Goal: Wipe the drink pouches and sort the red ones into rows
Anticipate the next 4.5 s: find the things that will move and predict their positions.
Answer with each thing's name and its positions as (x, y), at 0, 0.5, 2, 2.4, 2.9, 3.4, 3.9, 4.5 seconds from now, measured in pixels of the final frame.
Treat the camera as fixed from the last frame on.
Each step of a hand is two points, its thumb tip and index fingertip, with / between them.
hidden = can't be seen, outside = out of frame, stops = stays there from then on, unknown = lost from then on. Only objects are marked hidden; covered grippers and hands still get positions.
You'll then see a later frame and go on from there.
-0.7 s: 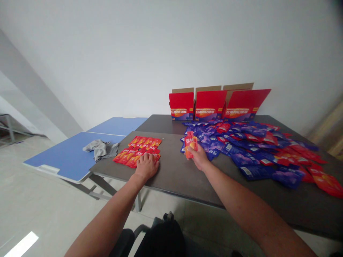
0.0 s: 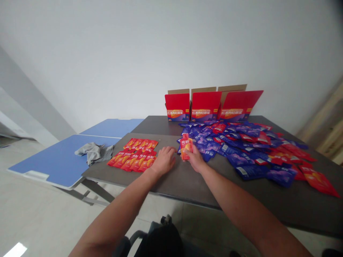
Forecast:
red drink pouch: (186, 146) (183, 157) (158, 146) stops
left hand: (174, 159)/(178, 152) (176, 164)/(184, 152) (163, 149)/(155, 145) (166, 148)/(158, 143) (184, 148)/(181, 153) (190, 154)/(184, 156) stops
right hand: (184, 149)/(186, 145) (178, 157)/(179, 148) (182, 153)/(181, 149) (182, 153)/(181, 149) (187, 150)/(188, 149) (192, 145)/(194, 146) (219, 137)/(217, 135) (219, 139)/(220, 139)

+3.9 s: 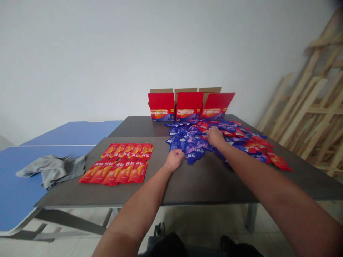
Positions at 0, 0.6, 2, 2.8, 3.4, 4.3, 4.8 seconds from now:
red drink pouch: hidden hidden (185, 152) (185, 152) (186, 154) (165, 144) (168, 143)
red drink pouch: hidden hidden hidden (203, 126) (206, 130) (170, 143) (174, 144)
bunch of purple drink pouches: (192, 147) (192, 147) (192, 147) (192, 147) (192, 147) (192, 156) (198, 150)
left hand: (184, 154)/(178, 158) (184, 154)/(179, 158) (188, 149)/(190, 149) (189, 149)/(191, 149) (191, 152)/(192, 152) (164, 140)/(171, 138) (168, 141)/(175, 140)

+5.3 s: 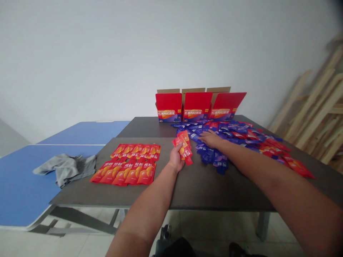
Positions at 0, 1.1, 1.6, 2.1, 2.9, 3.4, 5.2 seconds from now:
red drink pouch: (178, 144) (190, 152) (193, 149) (197, 146) (173, 163) (170, 168) (198, 180)
red drink pouch: (185, 146) (191, 149) (189, 150) (189, 151) (187, 152) stops
left hand: (183, 143)/(187, 143) (181, 142)/(176, 142) (177, 143)/(173, 144) (179, 148)/(172, 141) (166, 166)/(156, 159) (165, 169)/(154, 165) (185, 161)/(178, 154)
right hand: (202, 141)/(197, 139) (192, 145)/(189, 145) (191, 145)/(186, 145) (190, 145)/(188, 145) (188, 148)/(184, 148) (187, 148)/(184, 149) (189, 147)/(187, 151)

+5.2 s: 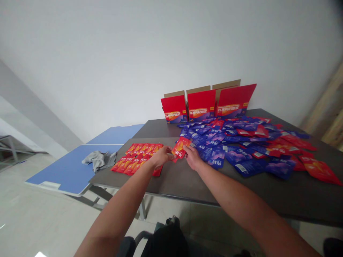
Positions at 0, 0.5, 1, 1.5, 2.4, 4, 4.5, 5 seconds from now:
red drink pouch: (180, 148) (181, 149) (181, 147) (165, 149) stops
left hand: (179, 158)/(174, 152) (180, 161)/(177, 157) (183, 157)/(178, 148) (168, 156)/(162, 149) (186, 155)/(184, 156) (191, 157)/(188, 159) stops

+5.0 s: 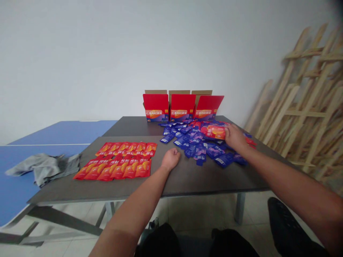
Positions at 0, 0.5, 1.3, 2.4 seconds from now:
red drink pouch: (214, 132) (169, 143) (180, 151) (153, 162)
left hand: (178, 153)/(176, 156) (173, 145)/(169, 143) (182, 153)/(175, 144) (160, 165)/(152, 161)
right hand: (225, 130)/(222, 130) (178, 145)/(177, 148) (182, 141)/(179, 146) (175, 147)/(172, 147)

